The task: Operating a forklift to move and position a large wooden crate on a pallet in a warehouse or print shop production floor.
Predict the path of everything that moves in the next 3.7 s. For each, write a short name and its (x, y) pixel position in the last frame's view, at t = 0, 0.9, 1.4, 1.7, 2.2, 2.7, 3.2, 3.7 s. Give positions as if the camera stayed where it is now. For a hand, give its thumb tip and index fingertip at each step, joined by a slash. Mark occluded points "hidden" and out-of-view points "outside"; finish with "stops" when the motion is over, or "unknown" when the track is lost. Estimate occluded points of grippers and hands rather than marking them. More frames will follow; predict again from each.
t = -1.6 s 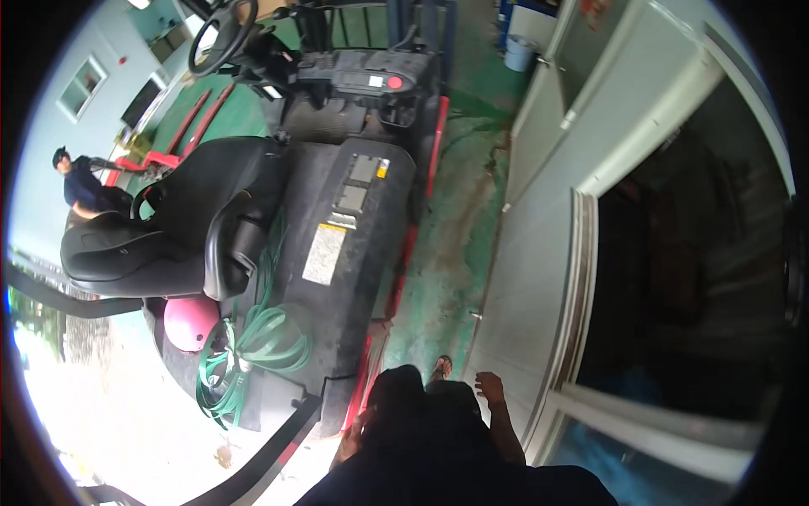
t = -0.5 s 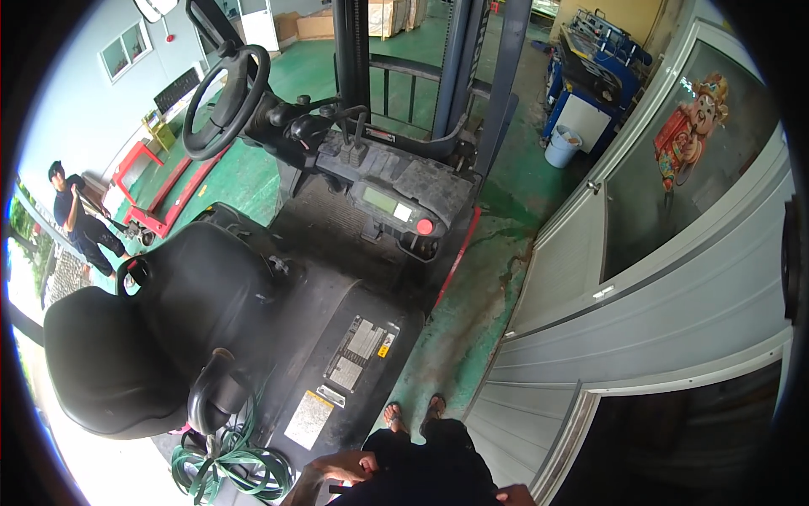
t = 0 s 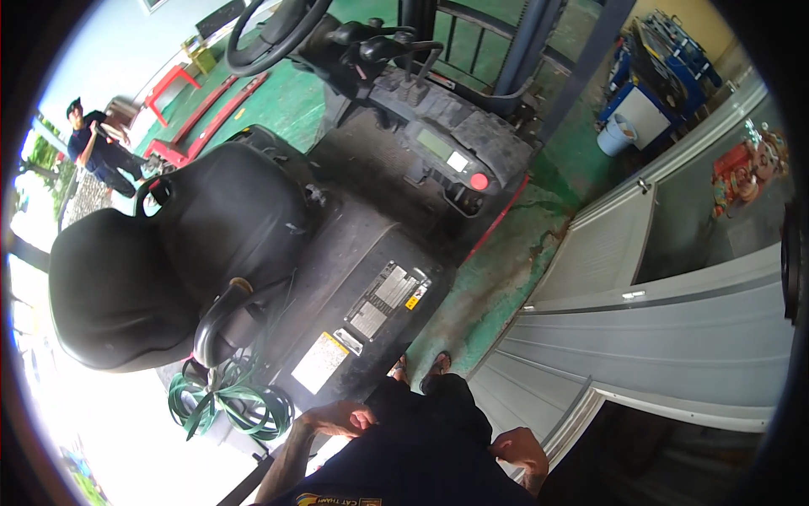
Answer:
left hand: (362, 435)/(369, 427) (195, 225)/(189, 228) (179, 150)/(175, 163) (151, 105)/(150, 99) (152, 99)/(151, 105) (160, 91)/(161, 98) (152, 102)/(154, 105) (179, 65)/(185, 61)
right hand: (489, 449)/(493, 453) outside outside outside (319, 7)/(329, 21) (223, 48)/(227, 57) (203, 61)/(208, 66) (157, 107)/(178, 103)

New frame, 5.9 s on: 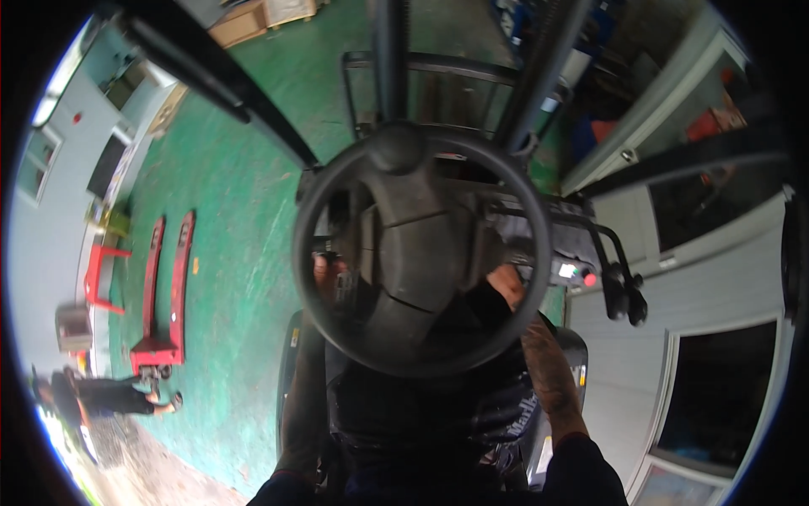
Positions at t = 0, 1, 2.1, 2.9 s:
black forklift steering wheel: (421, 250) (421, 250) (438, 294) (435, 287)
black hydraulic control lever: (614, 293) (650, 322) (654, 372) (681, 367)
left hand: (315, 260)/(325, 254) (339, 353)/(334, 320) (610, 310)/(603, 236) (601, 277)/(591, 236)
right hand: (484, 276)/(478, 262) (660, 356)/(678, 346) (654, 400)/(681, 383) (464, 411)/(413, 389)

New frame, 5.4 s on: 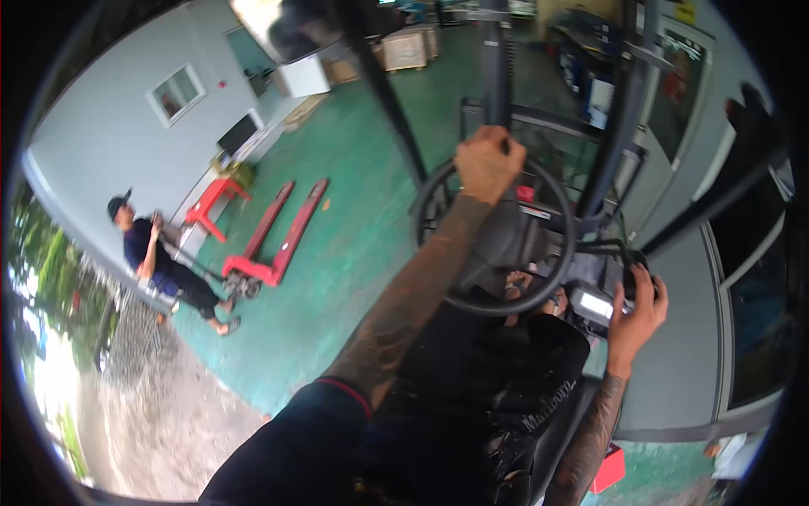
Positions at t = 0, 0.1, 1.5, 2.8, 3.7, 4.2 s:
black forklift steering wheel: (498, 237) (503, 241) (486, 189) outside hidden hidden
red and black forklift: (506, 297) (511, 304) (552, 291) outside hidden hidden
black hydraulic control lever: (629, 281) (636, 286) (626, 224) hidden hidden hidden
left hand: (511, 143)/(502, 141) (511, 141)/(501, 138) (546, 188)/(552, 184) outside unknown
right hand: (625, 286)/(638, 267) (632, 291)/(645, 272) (583, 248)/(601, 225) unknown

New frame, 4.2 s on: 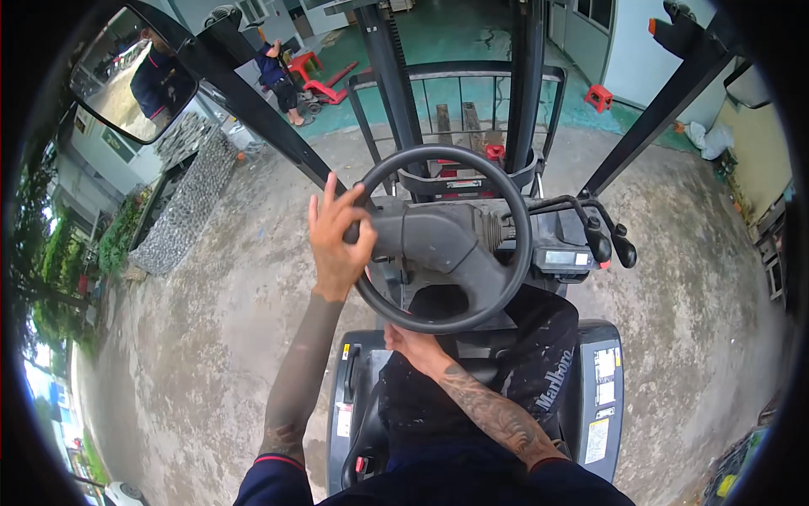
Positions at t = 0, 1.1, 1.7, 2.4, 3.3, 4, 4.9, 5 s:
black forklift steering wheel: (440, 240) (458, 267) (466, 262) (456, 110) (432, 73) (443, 73) (421, 47) (415, 44)
red and black forklift: (468, 285) (533, 297) (528, 303) (490, 142) (443, 94) (452, 102) (430, 65) (432, 56)
black hydraulic control lever: (598, 243) (624, 263) (626, 257) (561, 105) (514, 61) (526, 61) (486, 38) (482, 36)
left hand: (370, 226)/(369, 221) (429, 169)/(434, 160) (472, 154)/(472, 150) (494, 157)/(497, 157) (482, 49)/(481, 47) (462, 32)/(460, 32) (425, 19)/(424, 19) (409, 21)/(409, 21)
right hand: (394, 320)/(383, 317) (613, 278)/(623, 251) (617, 274)/(626, 245) (560, 120)/(557, 100) (520, 74)/(515, 58) (530, 71)/(526, 57) (492, 48)/(488, 37) (486, 46)/(483, 35)

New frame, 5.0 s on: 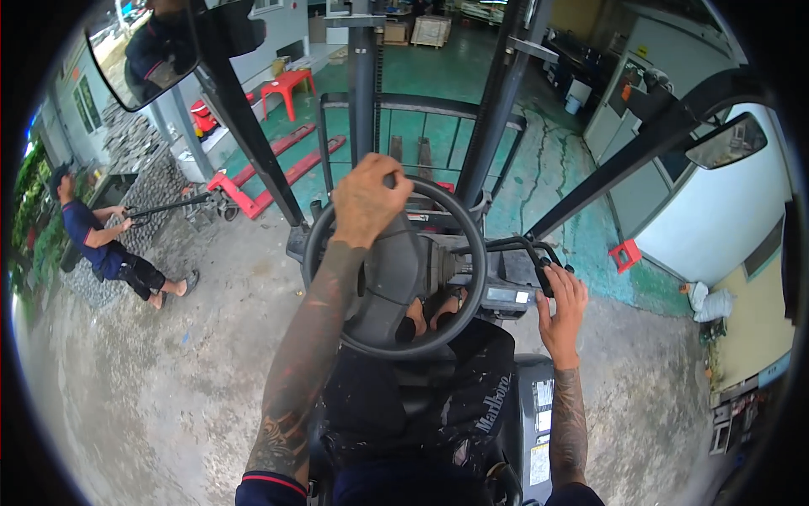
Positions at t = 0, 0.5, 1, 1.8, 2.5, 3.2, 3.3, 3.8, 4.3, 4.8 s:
black forklift steering wheel: (393, 266) (402, 236) (415, 196) (417, 113) (409, 91) (416, 84) (421, 82) (406, 84) (403, 78) (402, 70)
red and black forklift: (423, 316) (403, 290) (395, 272) (406, 169) (411, 118) (402, 138) (406, 133) (406, 110) (411, 98) (414, 82)
black hydraulic control lever: (545, 278) (540, 256) (542, 218) (515, 133) (492, 102) (506, 96) (513, 97) (488, 100) (476, 89) (467, 76)
left hand: (399, 179)/(398, 175) (365, 176)/(362, 171) (379, 187)/(377, 182) (426, 145)/(428, 142) (407, 117)/(411, 113) (403, 75)/(403, 74) (405, 77)/(404, 75) (378, 82)/(381, 79) (376, 70)/(378, 68) (397, 44)/(398, 43)
right hand: (540, 297)/(547, 270) (535, 270)/(540, 245) (545, 229)/(548, 207) (521, 142)/(521, 126) (495, 112)/(498, 95) (511, 99)/(516, 92) (513, 102)/(519, 93) (489, 109)/(494, 95) (476, 98)/(483, 86) (465, 81)/(473, 71)

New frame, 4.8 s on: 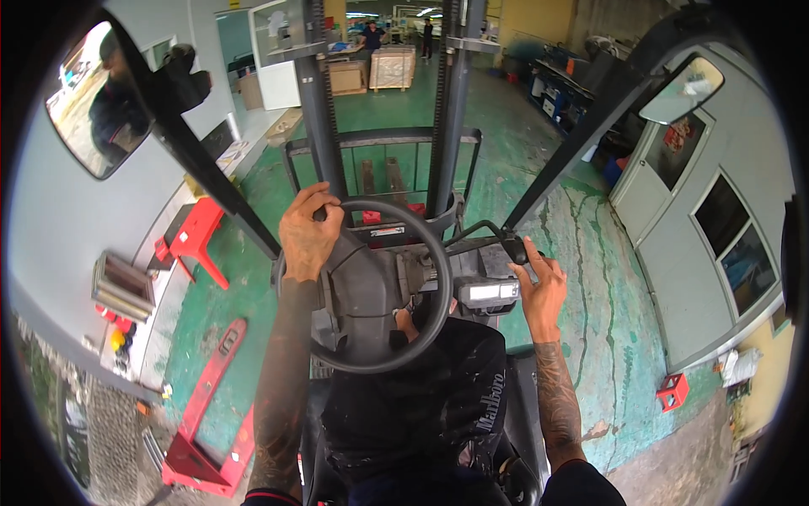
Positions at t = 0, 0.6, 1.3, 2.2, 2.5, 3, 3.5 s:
black forklift steering wheel: (363, 285) (345, 211) (345, 168) (351, 105) (355, 89) (357, 75) (360, 71)
red and black forklift: (404, 323) (401, 216) (390, 182) (378, 107) (379, 90) (379, 78) (379, 74)
black hydraulic control lever: (514, 248) (484, 183) (461, 160) (424, 96) (420, 81) (415, 69) (415, 68)
left hand: (326, 203)/(329, 197) (304, 152)/(308, 149) (346, 113)/(346, 113) (322, 88)/(323, 88) (332, 72)/(333, 71) (346, 57)/(347, 57) (354, 55)/(355, 54)
right hand: (511, 263)/(528, 236) (478, 201)/(494, 173) (457, 174)/(468, 150) (421, 103)/(429, 90) (417, 88)/(423, 76) (412, 76)/(418, 65) (413, 73)/(418, 63)

